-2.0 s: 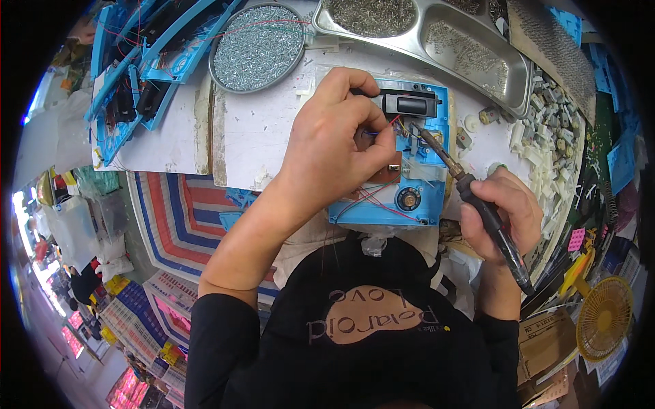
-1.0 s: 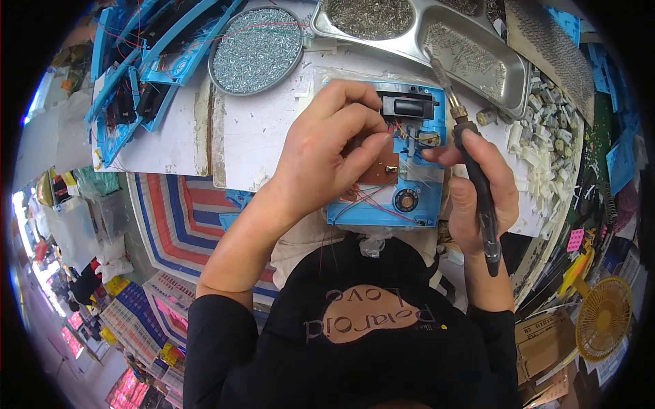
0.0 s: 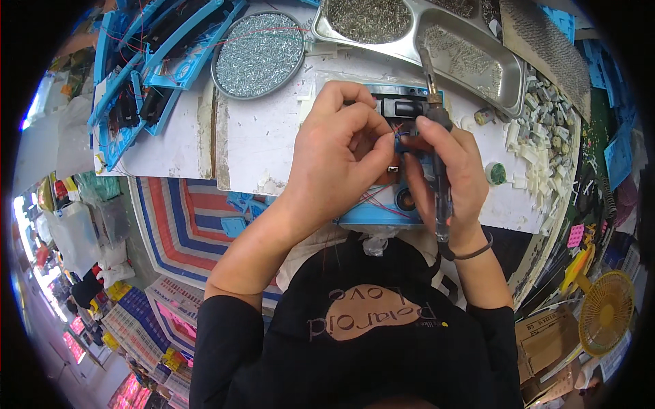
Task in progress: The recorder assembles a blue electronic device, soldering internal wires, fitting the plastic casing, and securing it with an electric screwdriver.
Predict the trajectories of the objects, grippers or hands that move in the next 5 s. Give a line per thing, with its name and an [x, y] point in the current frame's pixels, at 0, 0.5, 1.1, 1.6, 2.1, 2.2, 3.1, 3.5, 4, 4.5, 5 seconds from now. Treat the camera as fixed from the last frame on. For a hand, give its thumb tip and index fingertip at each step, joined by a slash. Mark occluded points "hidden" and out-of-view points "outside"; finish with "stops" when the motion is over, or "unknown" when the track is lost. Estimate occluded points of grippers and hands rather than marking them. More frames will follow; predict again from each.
black soldering iron: [439, 148] [493, 190] [463, 198] [465, 198] [464, 193] [464, 193] [470, 198] [486, 207] [490, 208] [490, 207] [499, 211]
thin red wire: [395, 134] [393, 124] [392, 123] [392, 122] [391, 123] [391, 123] [390, 122] [388, 121] [390, 121] hidden hidden
left hand: [390, 138]/[383, 130] [387, 133]/[381, 130] stops
right hand: [413, 156]/[419, 117] [472, 194]/[499, 168] [442, 199]/[462, 184] [448, 200]/[465, 186] [448, 191]/[462, 177] [447, 191]/[460, 178] [454, 199]/[471, 183] [470, 207]/[489, 191] [474, 207]/[493, 195] [475, 202]/[491, 192] [483, 206]/[500, 193]

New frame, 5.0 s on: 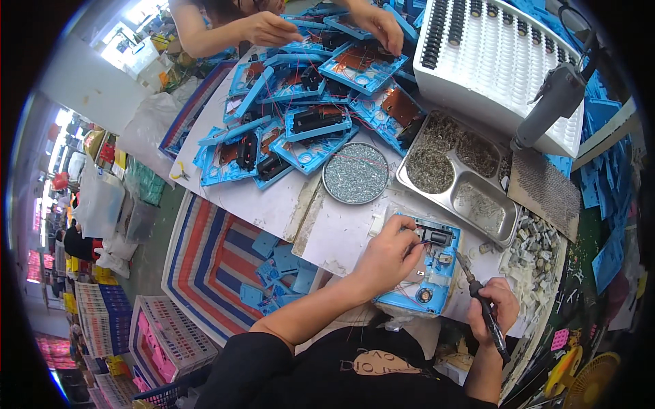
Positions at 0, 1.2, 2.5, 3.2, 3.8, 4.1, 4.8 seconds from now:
black soldering iron: [483, 304] [465, 292] [465, 293] [471, 293] [472, 293] [473, 298] [497, 299]
left hand: [419, 248]/[416, 244] [419, 249]/[419, 245] [420, 249]/[419, 246] [420, 248]/[418, 245] [420, 249]/[418, 245] [419, 252]/[418, 244] [341, 73]/[333, 69]
right hand: [473, 301]/[485, 291] [453, 292]/[465, 282] [454, 293]/[465, 283] [460, 294]/[472, 284] [461, 294]/[473, 285] [464, 298]/[475, 289] [488, 300]/[500, 291]

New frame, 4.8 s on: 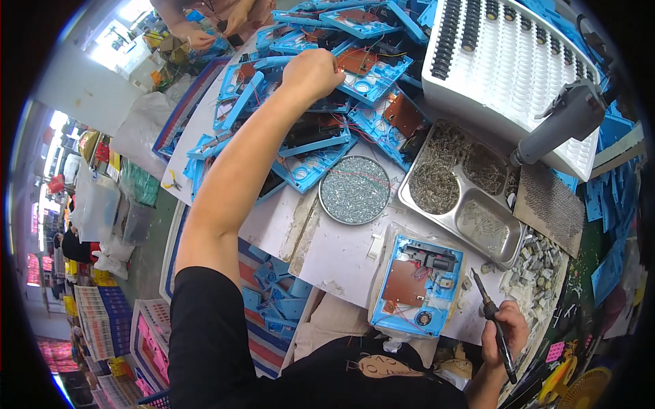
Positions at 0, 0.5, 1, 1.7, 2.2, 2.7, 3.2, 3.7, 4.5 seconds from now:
left hand: [338, 76]/[328, 71] [334, 69]/[320, 63] [339, 64]/[317, 67] [359, 73]/[357, 67] [382, 88]/[377, 82] [391, 65]/[381, 66] [503, 220]/[491, 215] [338, 82]/[331, 77] [351, 77]/[356, 72]

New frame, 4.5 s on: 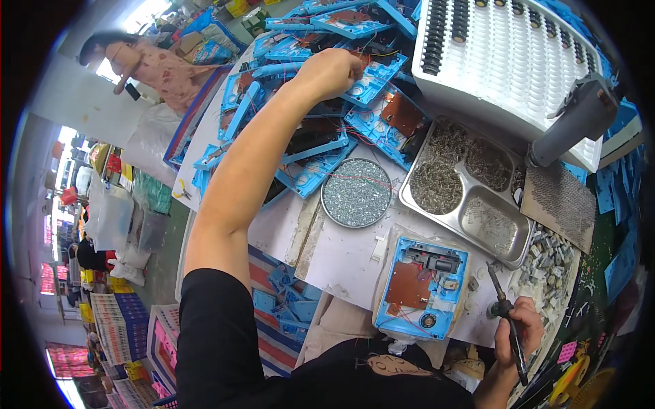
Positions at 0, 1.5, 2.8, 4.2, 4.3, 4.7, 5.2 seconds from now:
left hand: [348, 80]/[353, 74] [366, 88]/[369, 83] [366, 87]/[366, 82] [382, 72]/[382, 66] [385, 73]/[385, 67] [386, 73]/[386, 67] [376, 69]/[371, 64]

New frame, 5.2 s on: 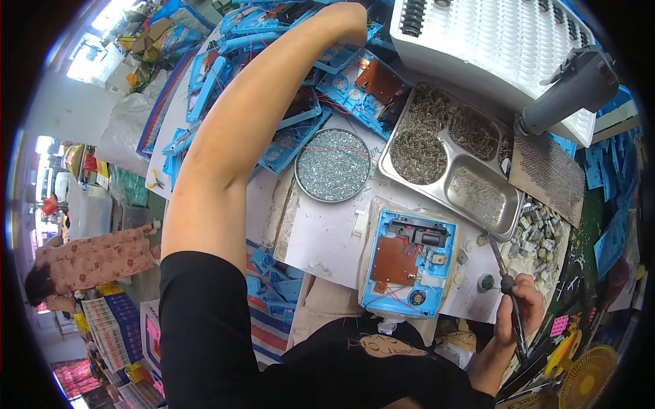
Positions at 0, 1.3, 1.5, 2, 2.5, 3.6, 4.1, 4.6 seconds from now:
black soldering iron: [512, 298] [508, 316] [503, 315] [455, 265] [458, 266] [464, 329] [462, 327] [475, 330]
left hand: [350, 36]/[344, 32] [411, 277]/[420, 271] [419, 284]/[432, 280] [421, 277]/[419, 273] [421, 276]/[418, 272] [407, 286]/[418, 284] stops
right hand: [503, 300]/[515, 291] [498, 316]/[514, 306] [493, 317]/[508, 307] [436, 275]/[455, 254] [437, 273]/[454, 254] [457, 330]/[461, 322] [455, 328]/[459, 321] [469, 334]/[477, 325]

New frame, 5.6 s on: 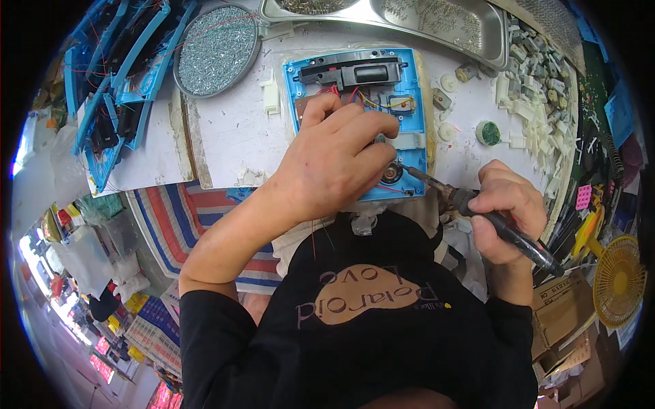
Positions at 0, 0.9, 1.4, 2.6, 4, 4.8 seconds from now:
black soldering iron: [481, 211] [486, 210] [489, 211] [481, 211] [476, 208] [595, 296]
left hand: [374, 163]/[388, 157] [370, 162]/[384, 156] [370, 163]/[384, 156] [371, 168]/[391, 160] [373, 169]/[379, 163] [359, 156]/[374, 148]
right hand: [471, 218]/[478, 203] [477, 219]/[483, 202] [479, 217]/[487, 201] [471, 218]/[477, 204] [465, 211]/[469, 197] [602, 294]/[602, 294]

